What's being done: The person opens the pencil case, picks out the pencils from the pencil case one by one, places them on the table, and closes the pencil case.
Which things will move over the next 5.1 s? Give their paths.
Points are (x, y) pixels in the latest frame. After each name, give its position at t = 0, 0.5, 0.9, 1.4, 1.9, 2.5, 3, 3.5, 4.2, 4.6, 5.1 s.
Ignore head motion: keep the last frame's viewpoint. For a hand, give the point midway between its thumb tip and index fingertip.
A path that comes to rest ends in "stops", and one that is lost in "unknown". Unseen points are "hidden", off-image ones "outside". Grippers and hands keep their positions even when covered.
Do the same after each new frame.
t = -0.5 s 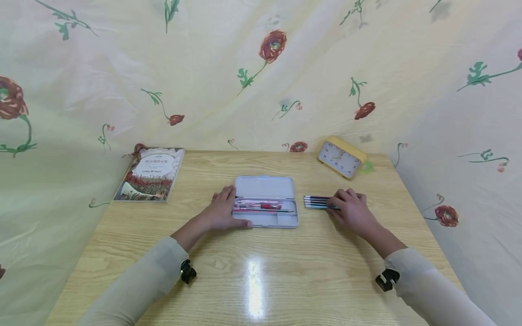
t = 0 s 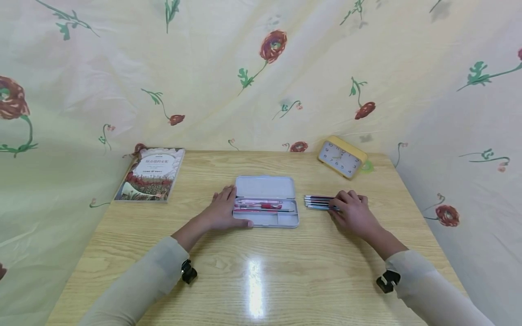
teal striped pencil: (265, 211) (265, 211) (265, 211) (265, 211) (265, 211) (265, 206) (266, 204) (267, 202) (295, 198) (323, 205) (337, 213)
right hand: (338, 211) (339, 210) (329, 205) (299, 203) (293, 210) (279, 205) (264, 205) (267, 204) (300, 200) (327, 206) (341, 215)

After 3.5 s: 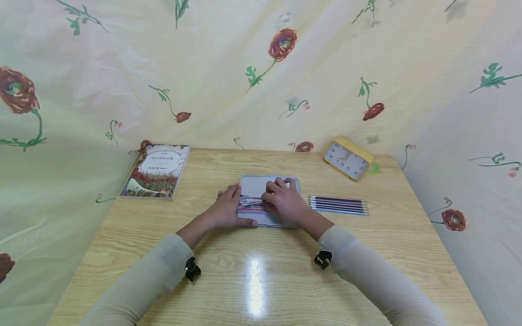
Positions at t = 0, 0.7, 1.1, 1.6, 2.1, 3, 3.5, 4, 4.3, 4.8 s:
teal striped pencil: (272, 202) (301, 199) (328, 206) (343, 214) stops
right hand: (272, 204) (305, 200) (332, 207) (346, 216) (345, 216) (310, 206) (295, 209) (288, 194) (281, 184) (280, 180)

